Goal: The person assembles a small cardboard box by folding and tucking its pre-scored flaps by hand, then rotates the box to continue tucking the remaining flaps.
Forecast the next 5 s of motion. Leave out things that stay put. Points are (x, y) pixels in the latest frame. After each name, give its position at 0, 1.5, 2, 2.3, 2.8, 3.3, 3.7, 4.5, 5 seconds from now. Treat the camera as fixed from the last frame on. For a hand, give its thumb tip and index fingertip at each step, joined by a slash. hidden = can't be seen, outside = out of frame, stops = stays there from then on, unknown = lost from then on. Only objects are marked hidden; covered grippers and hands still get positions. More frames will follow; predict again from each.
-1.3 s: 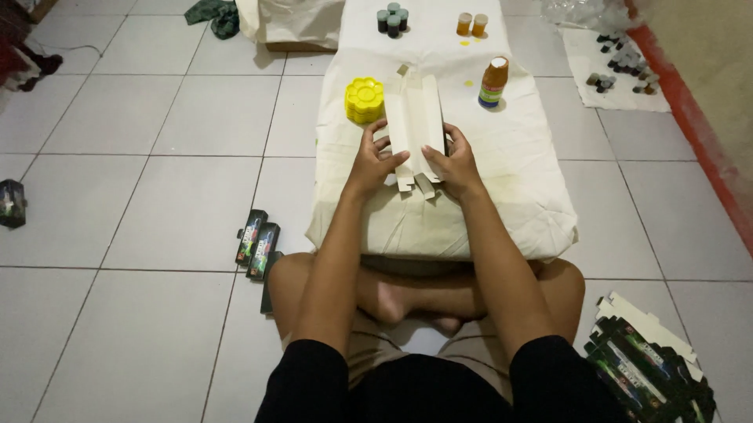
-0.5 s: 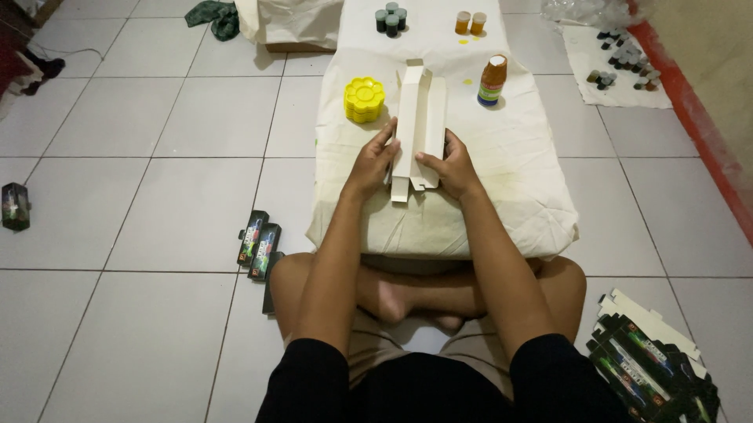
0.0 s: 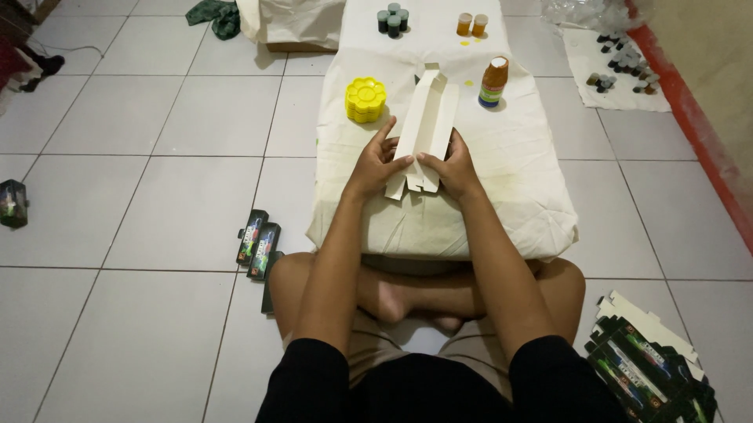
left hand: (412, 161)/(392, 118) (408, 158)/(394, 129) (411, 157)/(415, 136) (399, 147)/(410, 142) (411, 166)/(406, 140) (409, 156)/(407, 159) stops
right hand: (418, 157)/(432, 134) (417, 151)/(430, 145) (415, 153)/(426, 145) (421, 147)/(434, 134) (419, 152)/(425, 151) (414, 161)/(421, 150) (413, 165)/(421, 140) (443, 133)/(425, 128) (427, 145)/(428, 130)

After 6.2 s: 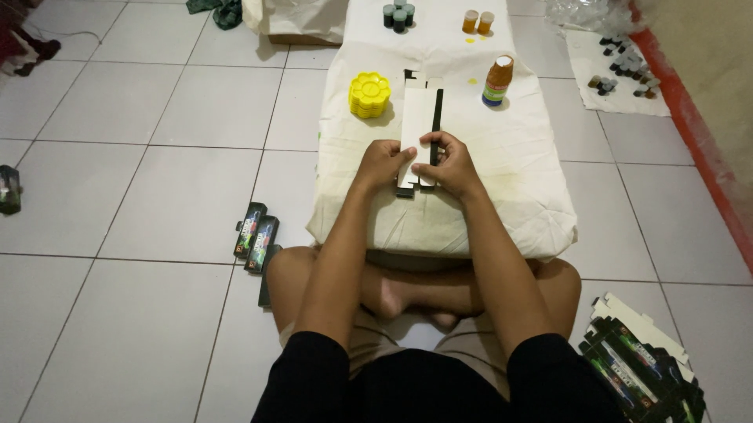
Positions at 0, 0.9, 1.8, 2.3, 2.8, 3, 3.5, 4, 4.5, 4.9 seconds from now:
flat white and black cardboard box blank: (420, 132) (417, 139) (419, 143) (419, 144) (419, 151) stops

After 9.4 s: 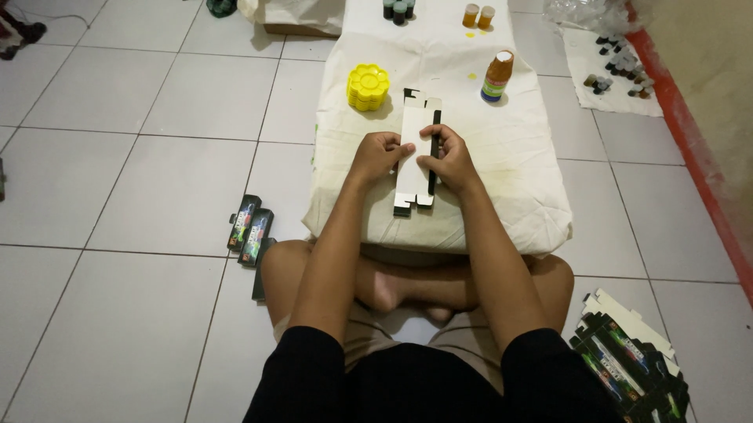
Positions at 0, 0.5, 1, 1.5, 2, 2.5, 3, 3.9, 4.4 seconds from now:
flat white and black cardboard box blank: (416, 150) (417, 155) (415, 161) (416, 164) stops

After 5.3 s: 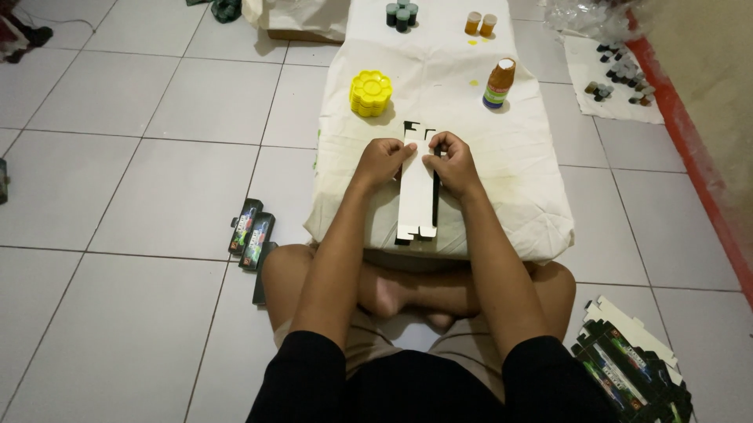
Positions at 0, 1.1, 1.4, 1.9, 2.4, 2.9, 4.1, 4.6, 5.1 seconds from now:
flat white and black cardboard box blank: (419, 182) (416, 188) (416, 190) (414, 192) (418, 196) (415, 198) (422, 188) (422, 183) (422, 180)
right hand: (426, 160)/(432, 146) (424, 162)/(429, 142) (424, 161)/(430, 145) (425, 160)/(429, 144) (426, 158)/(428, 144) (426, 158)/(427, 144) (428, 156)/(436, 135) (426, 155)/(436, 132) (425, 157)/(435, 126)

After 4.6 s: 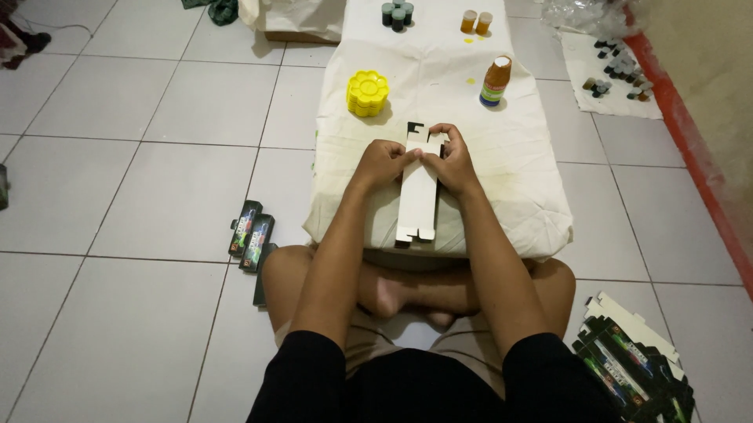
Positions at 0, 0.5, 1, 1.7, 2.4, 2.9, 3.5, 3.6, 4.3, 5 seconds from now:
flat white and black cardboard box blank: (420, 183) (420, 180) (420, 177) (423, 170) (421, 164) (420, 158) (419, 149) (422, 149) (423, 143) (419, 131)
right hand: (423, 155)/(433, 132) (423, 157)/(432, 126) (424, 157)/(435, 122) (425, 156)/(441, 119) (425, 156)/(444, 114) stops

